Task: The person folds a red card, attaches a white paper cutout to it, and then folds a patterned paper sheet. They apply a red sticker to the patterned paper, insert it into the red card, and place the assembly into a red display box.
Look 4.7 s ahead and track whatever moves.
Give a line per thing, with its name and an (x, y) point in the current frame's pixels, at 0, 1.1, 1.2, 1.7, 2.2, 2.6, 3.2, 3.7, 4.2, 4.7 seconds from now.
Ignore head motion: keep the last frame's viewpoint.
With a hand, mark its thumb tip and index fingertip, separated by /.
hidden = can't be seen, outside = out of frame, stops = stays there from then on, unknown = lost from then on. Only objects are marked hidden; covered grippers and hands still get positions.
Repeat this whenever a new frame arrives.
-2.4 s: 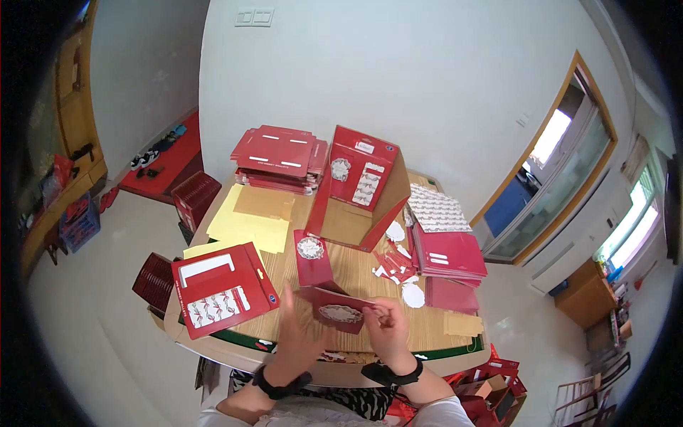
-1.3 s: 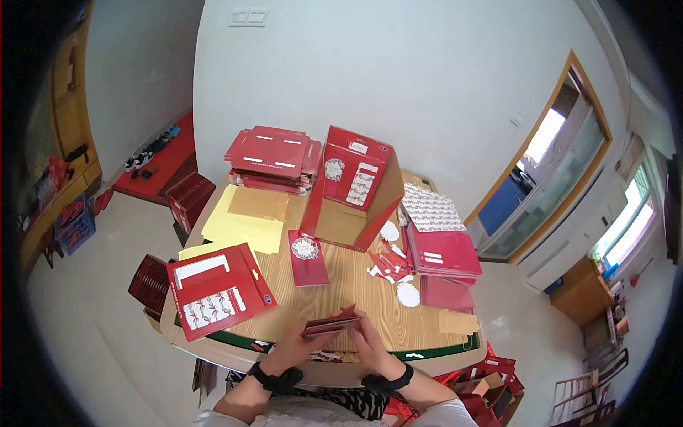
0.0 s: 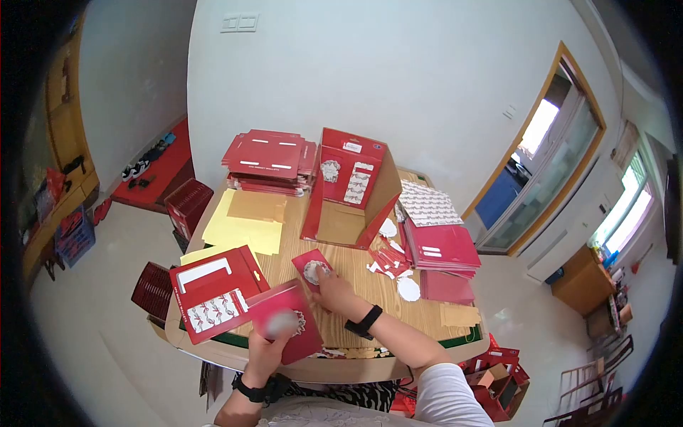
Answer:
stack of red cards with white wreath cutout: (285, 321) (335, 314) (341, 312) (353, 318) (341, 320) (341, 324) (348, 324) (349, 330) (350, 335) (351, 337)
red card with white wreath cutout: (314, 270) (364, 287) (371, 287) hidden hidden hidden hidden hidden hidden hidden
left hand: (292, 329)/(291, 316) (339, 321)/(325, 294) (344, 317)/(327, 291) (360, 332)/(349, 299) (355, 325)/(354, 307) (353, 328)/(355, 312) (321, 333)/(320, 324) (323, 334)/(326, 327) (326, 343)/(329, 334) (318, 345)/(319, 336)
right hand: (312, 295)/(321, 270) (358, 316)/(357, 294) (354, 317)/(364, 290) (348, 332)/(358, 299) (366, 326)/(361, 297) (362, 329)/(353, 306) (376, 326)/(381, 319) (381, 329)/(374, 315) (381, 333)/(374, 321) (384, 333)/(380, 324)

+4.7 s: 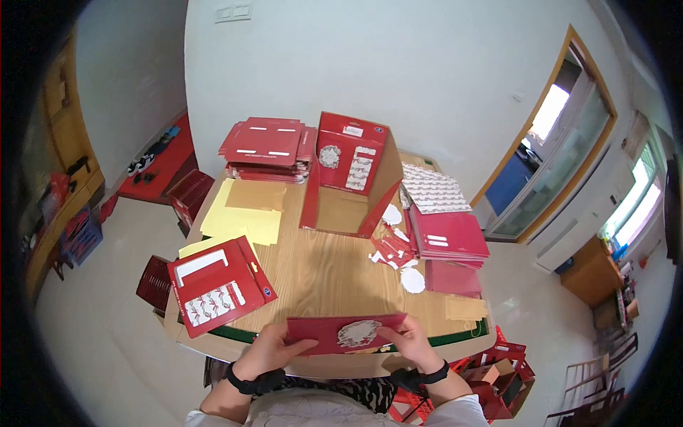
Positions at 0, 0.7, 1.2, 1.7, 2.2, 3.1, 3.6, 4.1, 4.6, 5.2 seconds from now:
stack of red cards with white wreath cutout: (346, 334) (372, 312) (378, 306) (396, 315) (382, 327) (379, 333) stops
red windowed packaging sleeve: (221, 285) (219, 284) (228, 285) (308, 338) (315, 343) (312, 348) stops
left hand: (310, 342)/(312, 332) (203, 295)/(198, 276) (219, 306)/(213, 284) (293, 358)/(296, 335) (299, 357)/(308, 337) (300, 362)/(310, 344) stops
right hand: (381, 330)/(377, 320) (401, 318)/(402, 307) (407, 314)/(409, 302) (419, 321)/(421, 307) (404, 327)/(401, 318) (394, 335)/(394, 324) stops

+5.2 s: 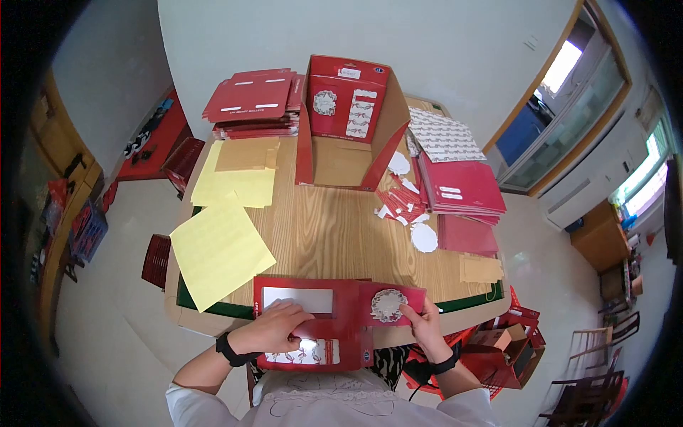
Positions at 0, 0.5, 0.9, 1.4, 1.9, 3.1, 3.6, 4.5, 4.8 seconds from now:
stack of red cards with white wreath cutout: (388, 305) (389, 307) (390, 308) (388, 308) (388, 310) (325, 303) (331, 303) (319, 318) (324, 314)
red windowed packaging sleeve: (314, 323) (314, 324) (313, 323) (312, 323) (311, 323) (322, 320) (331, 316) stops
left hand: (298, 340)/(310, 319) (298, 339)/(311, 320) (298, 340)/(311, 320) (297, 339)/(310, 319) (305, 342)/(316, 319) (271, 305)/(252, 271) (260, 295)/(267, 275) (250, 298)/(274, 288) (261, 306)/(275, 288)
right hand: (401, 307)/(404, 293) (401, 309)/(403, 297) (402, 309)/(404, 296) (400, 313)/(402, 297) (394, 318)/(394, 304) (368, 307)/(359, 292) (385, 303)/(375, 288) (381, 317)/(366, 300) (383, 306)/(371, 294)

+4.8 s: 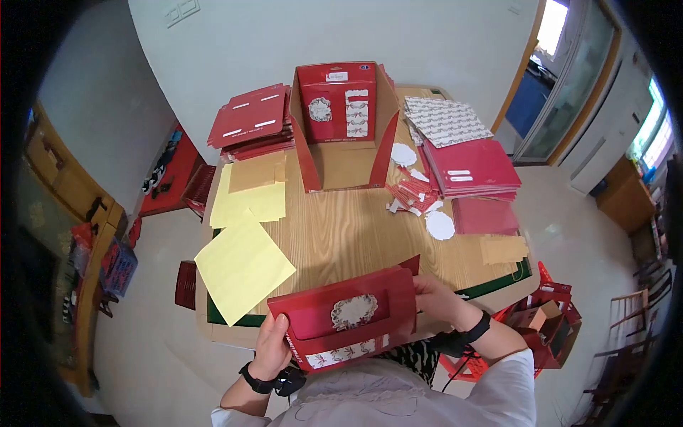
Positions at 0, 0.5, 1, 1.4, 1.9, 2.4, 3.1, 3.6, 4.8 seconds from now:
stack of red cards with white wreath cutout: (339, 314) (298, 267) hidden hidden hidden hidden hidden hidden hidden
red windowed packaging sleeve: (346, 317) (337, 256) (353, 306) (346, 311) (343, 313) (341, 315) (342, 319) (349, 313) (348, 310)
left hand: (277, 312)/(291, 294) (249, 296)/(259, 271) (290, 331)/(266, 314) (307, 339)/(309, 323) (302, 350)/(305, 339) (328, 344)/(332, 327) (309, 357)/(320, 339) (330, 347)/(337, 330) (317, 340)/(318, 331)
right hand: (399, 300)/(386, 289) (388, 301)/(386, 265) (404, 305)/(390, 286) (410, 319)/(390, 295) (406, 319)/(389, 295) (401, 325)/(387, 300) (406, 324)/(396, 299) (379, 347)/(360, 323) (392, 335)/(380, 318)

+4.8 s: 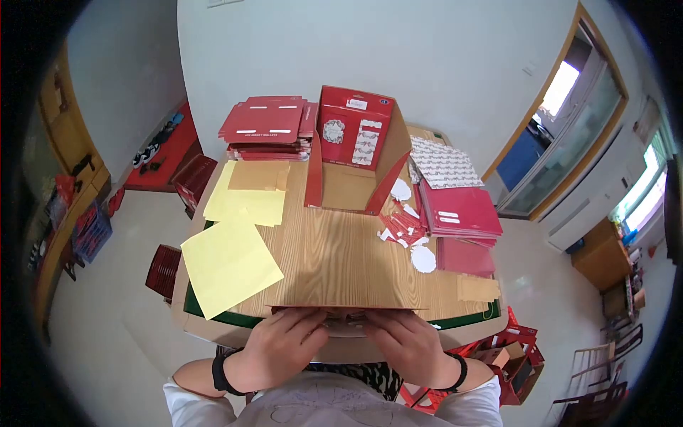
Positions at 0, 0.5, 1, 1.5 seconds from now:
left hand: (313, 341)/(316, 333) (313, 342)/(318, 333) (307, 340)/(314, 329) (292, 334)/(290, 309)
right hand: (381, 345)/(373, 328) (378, 343)/(372, 331) (388, 324)/(401, 287) (384, 323)/(378, 304)

